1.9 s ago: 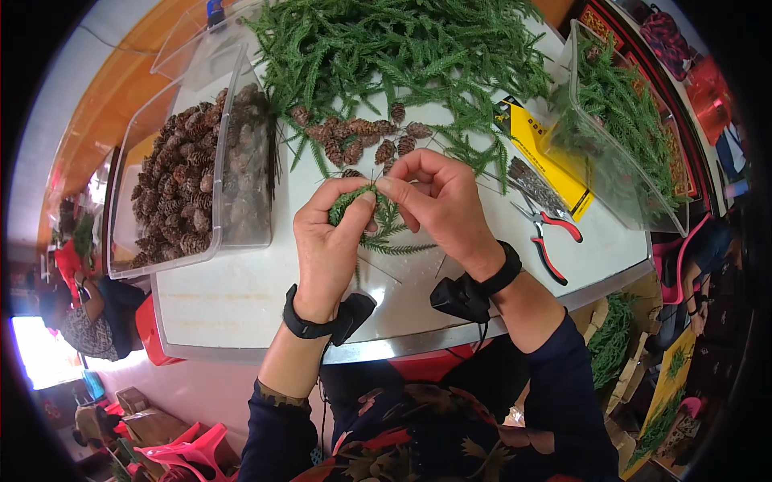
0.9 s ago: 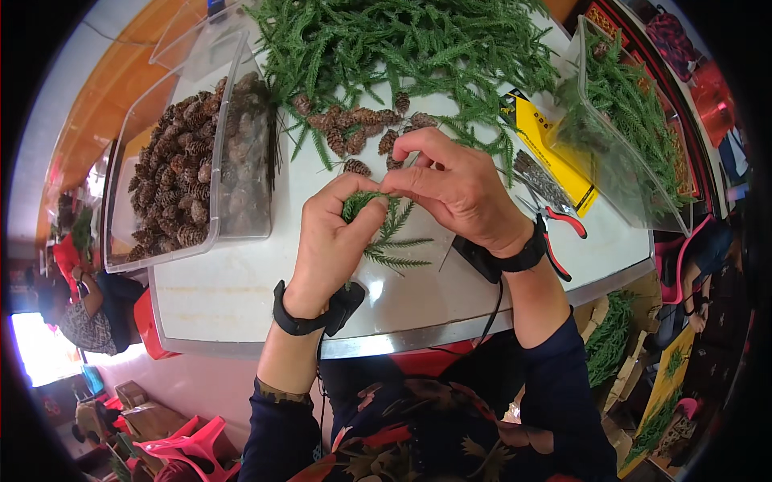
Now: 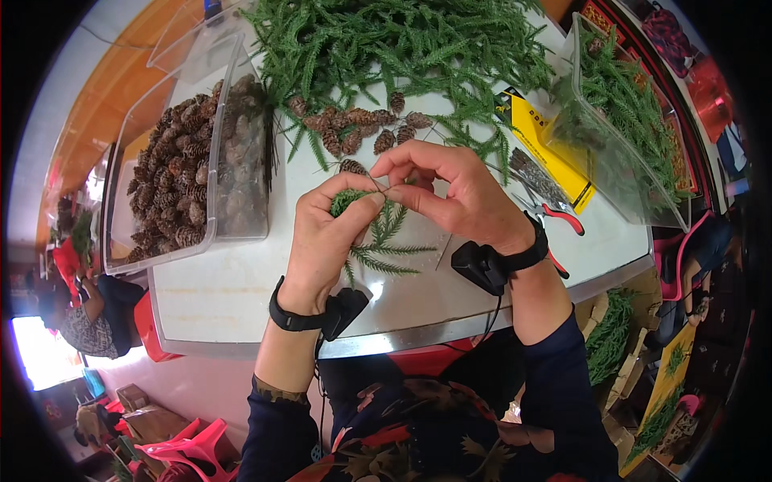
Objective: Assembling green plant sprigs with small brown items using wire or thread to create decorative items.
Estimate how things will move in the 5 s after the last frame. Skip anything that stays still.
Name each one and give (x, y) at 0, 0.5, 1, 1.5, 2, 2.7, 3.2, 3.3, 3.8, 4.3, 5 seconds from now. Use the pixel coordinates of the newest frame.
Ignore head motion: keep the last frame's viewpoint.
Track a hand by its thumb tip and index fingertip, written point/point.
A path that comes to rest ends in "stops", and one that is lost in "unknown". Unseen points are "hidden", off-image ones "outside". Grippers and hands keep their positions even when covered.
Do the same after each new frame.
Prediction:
green sprig bundle with pine cone: (378, 236) (365, 240) (368, 233) (364, 244) (368, 232) (361, 263) (364, 254) (367, 247) (362, 224) (387, 313) (416, 391)
red-handled pliers: (550, 222) (550, 222) (550, 222) (550, 222) (550, 222) (550, 222) (550, 222) (550, 222) (550, 222) (534, 219) (486, 317)
left hand: (378, 198)/(380, 195) (365, 197)/(370, 195) (368, 192)/(372, 193) (369, 205)/(373, 203) (377, 200)/(375, 205) (373, 225)/(396, 220) (370, 223)/(376, 221) (374, 218)/(374, 218) (367, 194)/(366, 194) (390, 276)/(390, 275) (418, 352)/(418, 355)
right hand: (394, 195)/(382, 175) (386, 196)/(376, 174) (390, 190)/(375, 167) (396, 207)/(376, 190) (389, 196)/(388, 182) (399, 222)/(385, 211) (390, 214)/(385, 204) (391, 211)/(389, 201) (450, 205)/(458, 175) (535, 238)/(549, 207) (498, 316)/(479, 298)

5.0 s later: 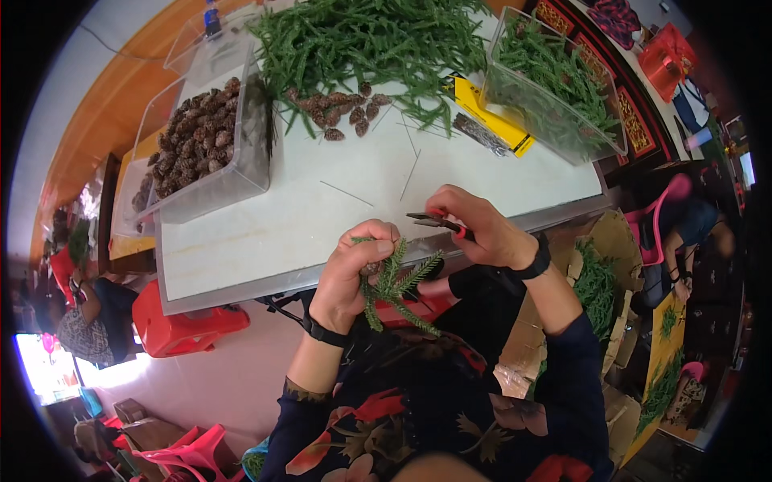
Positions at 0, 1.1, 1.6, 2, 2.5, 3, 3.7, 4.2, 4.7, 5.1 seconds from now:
green sprig bundle with pine cone: (391, 282) (386, 305) (379, 269) (383, 283) (393, 305) (386, 275) (383, 274) (386, 276) (394, 281) (384, 265)
red-handled pliers: (443, 223) (430, 252) (437, 248) (432, 249) (438, 256) (445, 234) (436, 261) (436, 262) (432, 248) (447, 252)
left hand: (388, 242)/(389, 247) (385, 261)/(383, 278) (385, 247)/(384, 246) (381, 254)/(382, 253) (391, 267)/(397, 261) (390, 251)/(392, 252) (384, 254)/(386, 252) (385, 253)/(387, 251) (397, 258)/(398, 250) (396, 260)/(389, 247)
right hand: (457, 232)/(435, 208) (448, 267)/(435, 243) (458, 267)/(449, 242) (458, 266)/(442, 241) (455, 264)/(437, 243) (458, 263)/(456, 245) (447, 280)/(448, 261) (444, 282)/(446, 265) (458, 245)/(464, 233) (465, 268)/(465, 249)

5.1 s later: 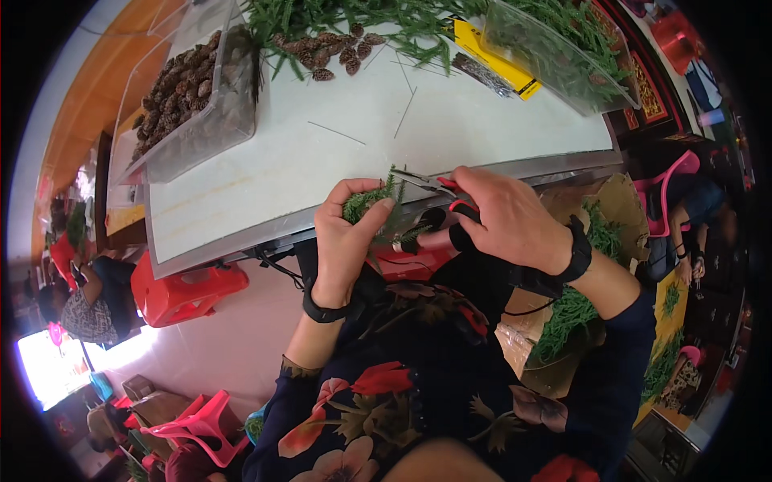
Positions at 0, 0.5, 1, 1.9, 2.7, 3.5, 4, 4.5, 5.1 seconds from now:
green sprig bundle with pine cone: (374, 207) (384, 228) (385, 232) (367, 209) (377, 229) (383, 230) stops
red-handled pliers: (444, 192) (440, 207) (444, 211) (425, 210) (434, 214) (434, 211) (434, 211) (441, 208) (443, 205)
left hand: (388, 201)/(380, 188) (391, 213)/(389, 199) (395, 218)/(393, 205) (381, 210)/(364, 195) (387, 216)/(368, 177) (393, 217)/(375, 179) stops
right hand: (464, 212)/(464, 190) (445, 239)/(440, 223) (451, 235)/(444, 222) (430, 237)/(429, 219) (433, 242)/(429, 226) (431, 237)/(425, 221) (435, 236)/(435, 219) (436, 238)/(432, 226) (435, 233)/(428, 224)

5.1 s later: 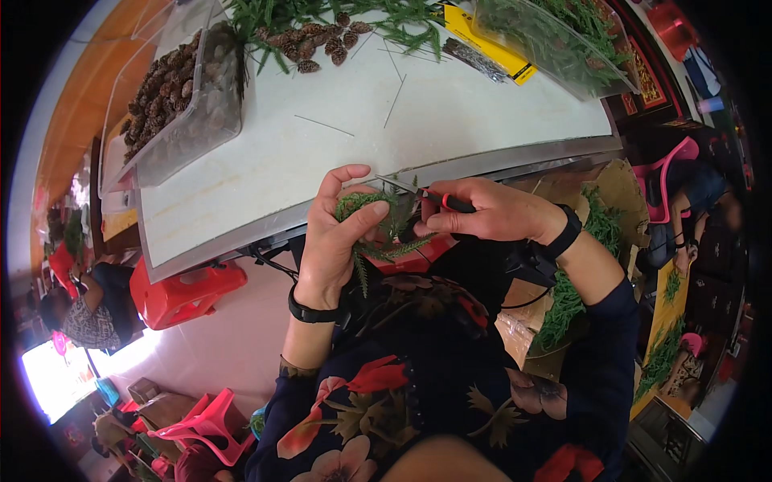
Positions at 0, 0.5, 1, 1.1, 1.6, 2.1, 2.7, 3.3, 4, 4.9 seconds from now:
green sprig bundle with pine cone: (375, 223) (374, 227) (375, 222) (374, 223) (364, 215) (379, 225) (401, 153) hidden hidden hidden
red-handled pliers: (437, 199) (435, 204) (433, 206) (430, 208) (440, 202) (438, 210) (487, 161) (527, 84) (490, 96) (490, 96)
left hand: (383, 208)/(365, 171) (383, 212)/(365, 175) (388, 214)/(360, 173) (385, 214)/(359, 172) (384, 212)/(351, 173) (380, 225)/(380, 202) (379, 201)/(354, 166) (337, 183)/(319, 163) (330, 175)/(318, 166) (334, 172)/(323, 164)
right hand: (429, 229)/(421, 219) (428, 234)/(419, 220) (429, 232)/(416, 212) (431, 236)/(418, 214) (435, 232)/(425, 209) (436, 230)/(431, 205) (468, 173)/(471, 155) (510, 97)/(519, 92) (412, 91)/(414, 69) (303, 77)/(320, 70)

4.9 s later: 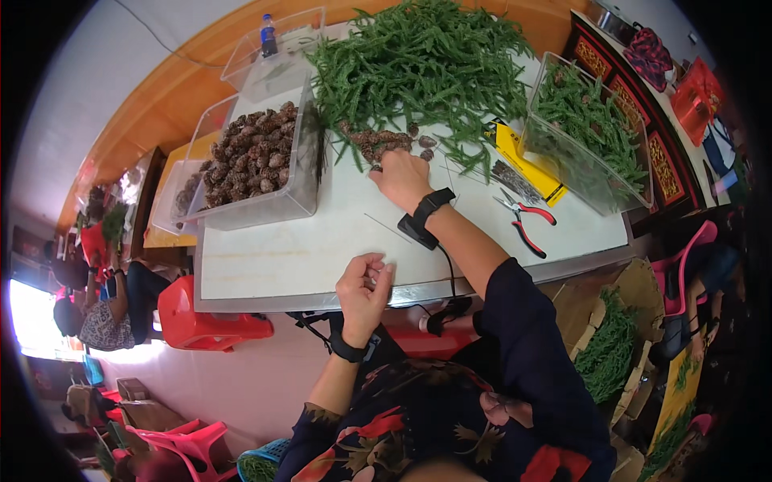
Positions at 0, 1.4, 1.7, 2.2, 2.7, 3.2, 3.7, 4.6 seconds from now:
small pine cone with wire: (376, 169) (401, 286) (401, 289) (402, 294) (400, 301) (402, 300) (404, 298) (413, 284)
left hand: (390, 267)/(381, 258) (403, 287)/(404, 273) (403, 290)/(405, 275) (401, 288)/(406, 278) (392, 285)/(407, 282) (397, 284)/(409, 280) (403, 286)/(409, 281) (420, 288)/(409, 274)
right hand: (374, 175)/(388, 171) (406, 259)/(407, 271) (408, 262)/(406, 270) (414, 273)/(408, 268) (429, 278)/(426, 275) (429, 285)/(420, 282) (431, 288)/(416, 283) (436, 271)/(433, 264)

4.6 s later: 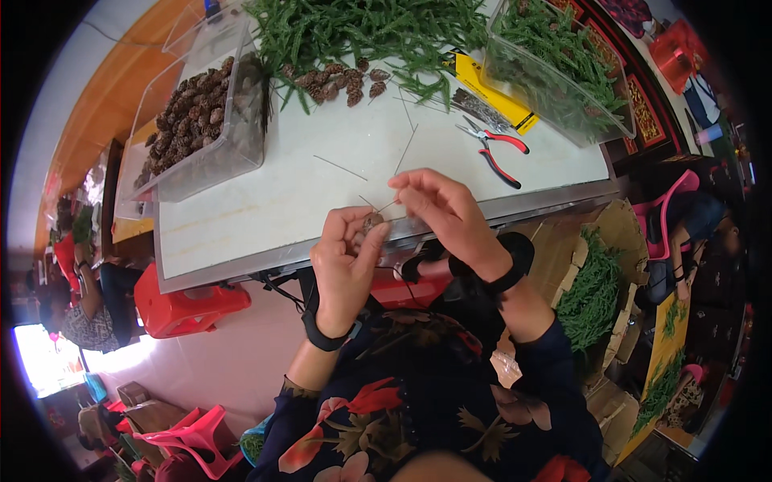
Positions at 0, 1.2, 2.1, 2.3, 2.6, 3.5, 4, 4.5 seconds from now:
small pine cone with wire: (372, 224) (441, 203) (443, 205) (444, 205) (441, 201) (454, 214) (410, 247) (403, 257)
green sprig: (427, 87) (427, 87) (427, 87) (427, 87) (423, 88) (400, 144) (378, 200) (376, 218)
left hand: (381, 228)/(367, 215) (422, 73)/(419, 65) (398, 73)/(391, 71) (394, 78)/(396, 75) (392, 90)/(400, 84) (374, 132)/(376, 121) (335, 208)/(335, 192) (357, 221)/(352, 202)
right hand: (396, 206)/(392, 200) (449, 181)/(434, 187) (448, 184)/(433, 187) (450, 183)/(436, 186) (449, 181)/(435, 186) (452, 188)/(437, 195) (418, 224)/(415, 227) (404, 243)/(407, 240)

